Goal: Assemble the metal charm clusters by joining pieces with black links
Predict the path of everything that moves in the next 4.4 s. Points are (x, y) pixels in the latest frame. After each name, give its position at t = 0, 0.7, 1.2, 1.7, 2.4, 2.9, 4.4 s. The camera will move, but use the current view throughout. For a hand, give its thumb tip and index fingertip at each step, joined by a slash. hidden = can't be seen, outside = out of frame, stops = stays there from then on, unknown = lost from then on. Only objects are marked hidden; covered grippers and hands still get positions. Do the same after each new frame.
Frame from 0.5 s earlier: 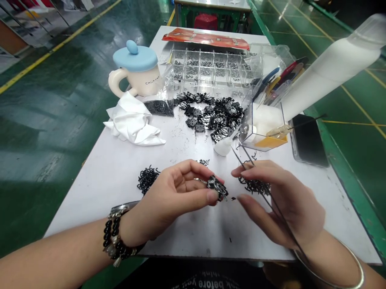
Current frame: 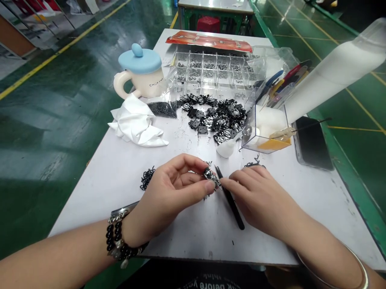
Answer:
black and silver metal charm cluster: (212, 177) (223, 196) (223, 199) (226, 201) (225, 200) (229, 202) (231, 204)
left hand: (215, 186)/(206, 172) (220, 210)/(224, 186) (218, 212)/(223, 190) (222, 216)/(224, 191) (221, 214)/(224, 190) (227, 217)/(231, 194) (229, 212)/(225, 195)
right hand: (242, 190)/(222, 186) (238, 202)/(230, 198) (235, 208)/(229, 200) (239, 204)/(229, 201) (240, 204)/(229, 199) (231, 211)/(236, 205) (252, 207)/(255, 202)

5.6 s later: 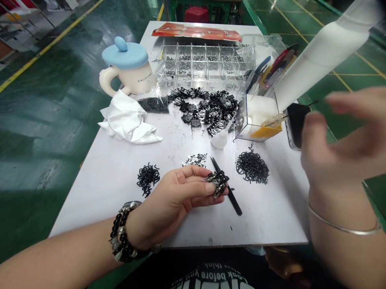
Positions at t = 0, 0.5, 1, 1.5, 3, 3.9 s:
black and silver metal charm cluster: (218, 182) (212, 175) (209, 171) (214, 176) (217, 181) (214, 176)
black tweezers: (228, 189) (225, 186) (252, 176) hidden (275, 154) (303, 198)
left hand: (218, 186)/(210, 174) (210, 178)/(207, 170) (208, 175)/(202, 167) (215, 179)/(206, 172) (220, 183)/(212, 178) (215, 179)/(207, 170)
right hand: (296, 128)/(314, 100) (226, 183)/(232, 188) (262, 186)/(259, 194) unknown

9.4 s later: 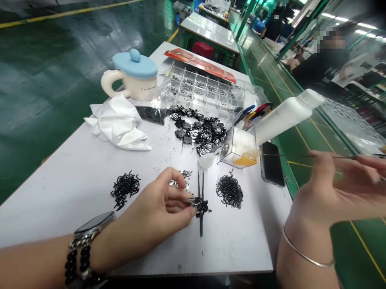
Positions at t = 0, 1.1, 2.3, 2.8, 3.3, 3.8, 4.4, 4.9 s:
black and silver metal charm cluster: (200, 207) (201, 212) (204, 211) (208, 210) (205, 210) (203, 214) (209, 244) outside
long thin dark stick: (308, 156) (263, 149) (263, 149) (263, 149) hidden hidden hidden hidden
left hand: (198, 208)/(183, 192) (204, 199)/(198, 195) (210, 214)/(193, 221) (200, 204)/(205, 203) (200, 213)/(197, 198) (201, 214)/(199, 195) (206, 279)/(215, 217) outside
right hand: (309, 158)/(341, 145) (204, 220)/(202, 201) (201, 222)/(204, 202) (212, 216)/(208, 196) (209, 223)/(202, 195) (230, 193)/(232, 182) (222, 174)/(225, 172) (162, 190)/(156, 191)

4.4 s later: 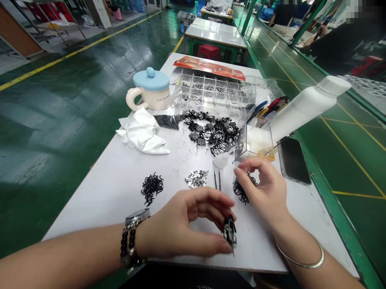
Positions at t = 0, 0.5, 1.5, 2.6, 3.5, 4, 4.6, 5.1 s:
black and silver metal charm cluster: (230, 233) (240, 286) (235, 281) outside (231, 263) (229, 233) (230, 234) (230, 242)
small black link: hidden hidden hidden hidden hidden (242, 215) (235, 227) hidden
left hand: (230, 261)/(233, 209) outside outside/(248, 266) outside outside/(245, 249) (228, 250)/(234, 215) (229, 251)/(235, 221) (230, 257)/(235, 230)
right hand: (238, 171)/(240, 169) (183, 187)/(177, 189) (190, 182)/(196, 185) (173, 186)/(167, 184) (220, 182)/(216, 178) (244, 216)/(249, 216) (233, 229)/(241, 230) (229, 240)/(239, 237)

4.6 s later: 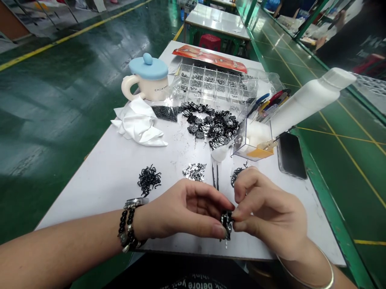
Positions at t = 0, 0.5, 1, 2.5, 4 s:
black and silver metal charm cluster: (227, 225) (226, 233) (228, 239) (228, 242) (227, 245)
left hand: (225, 241)/(232, 212) (226, 247)/(232, 221) (221, 263)/(231, 230) (219, 268)/(233, 234) (225, 264)/(237, 229)
right hand: (230, 220)/(238, 220) (226, 231)/(235, 227) (236, 253)/(234, 225) (231, 245)/(241, 236) (235, 262)/(217, 239)

